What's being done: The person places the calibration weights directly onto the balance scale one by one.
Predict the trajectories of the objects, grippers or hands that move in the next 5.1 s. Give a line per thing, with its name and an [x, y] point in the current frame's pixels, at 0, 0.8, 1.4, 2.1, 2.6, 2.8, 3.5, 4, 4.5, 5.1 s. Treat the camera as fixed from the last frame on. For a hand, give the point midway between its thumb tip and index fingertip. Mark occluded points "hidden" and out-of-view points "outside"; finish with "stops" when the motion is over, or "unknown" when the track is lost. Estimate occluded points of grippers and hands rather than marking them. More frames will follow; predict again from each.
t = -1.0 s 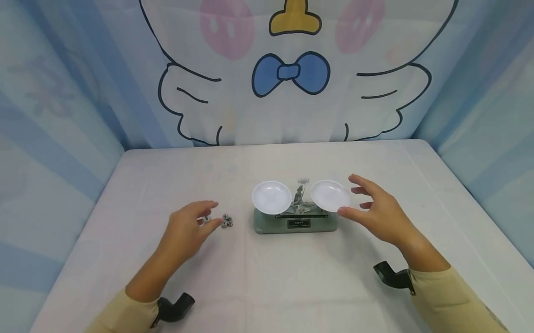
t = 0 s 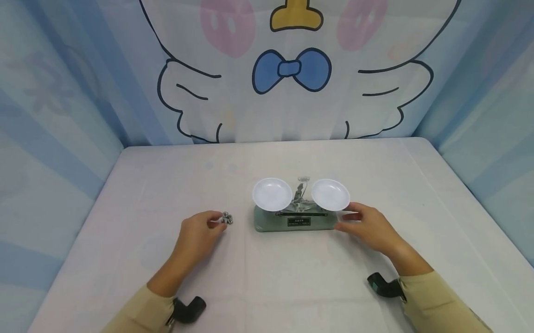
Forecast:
small steel calibration weight: [224, 221] [224, 219] [225, 219] [225, 219] [225, 219] [226, 219] [246, 193] [261, 185] [267, 183] [275, 183]
left hand: [226, 220] [227, 222] [227, 221] [228, 225] [227, 224] [227, 222] [251, 195] [265, 186] [270, 185] [279, 184]

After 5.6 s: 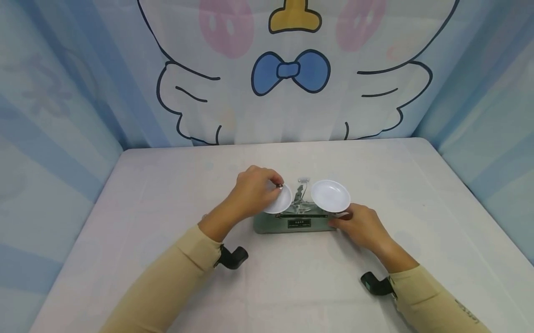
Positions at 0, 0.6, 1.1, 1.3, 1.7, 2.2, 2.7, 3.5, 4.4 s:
left hand: [283, 187] [283, 188] [283, 186] [281, 186] [273, 184] [250, 197] [234, 207] [229, 213] [228, 210]

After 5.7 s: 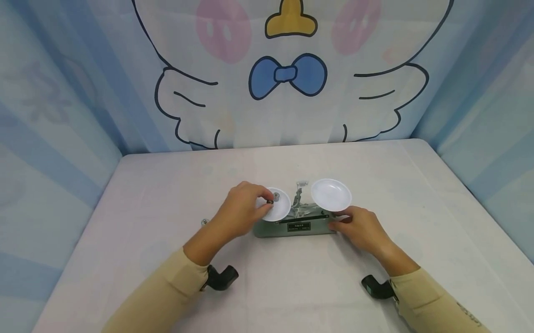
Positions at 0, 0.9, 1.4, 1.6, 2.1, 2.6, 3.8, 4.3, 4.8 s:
small steel calibration weight: [270, 202] [282, 200] stops
left hand: [274, 204] [286, 202] [286, 201] [286, 200] [271, 195] [247, 197] [233, 227] stops

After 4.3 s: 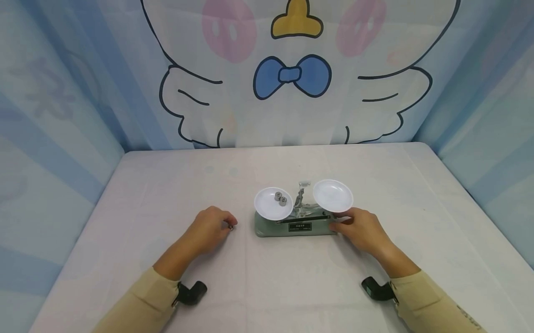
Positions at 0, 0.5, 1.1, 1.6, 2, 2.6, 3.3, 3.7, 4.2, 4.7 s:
smaller steel calibration weight: [230, 227] [231, 228] [236, 223] [249, 207] [261, 200] [269, 195] stops
left hand: [234, 228] [234, 230] [241, 225] [254, 210] [266, 202] [272, 197] [275, 196] [268, 195] [248, 202] [235, 219]

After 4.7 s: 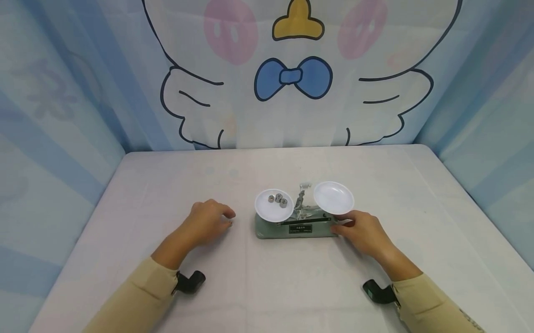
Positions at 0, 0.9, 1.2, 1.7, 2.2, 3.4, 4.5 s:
tiny steel calibration weight: [232, 221] [235, 215] [245, 205] [267, 201] stops
left hand: [235, 220] [238, 216] [246, 206] [269, 203] [272, 204] [269, 201] [225, 211]

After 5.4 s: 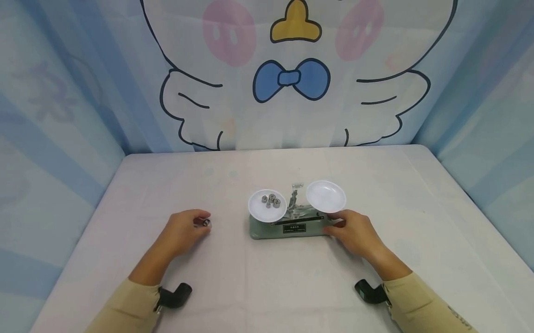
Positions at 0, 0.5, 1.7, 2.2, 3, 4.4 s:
large steel calibration weight: [206, 223] [206, 223] [228, 202] [269, 188] [311, 183] [331, 189]
left hand: [212, 223] [212, 225] [234, 204] [272, 190] [315, 185] [333, 188]

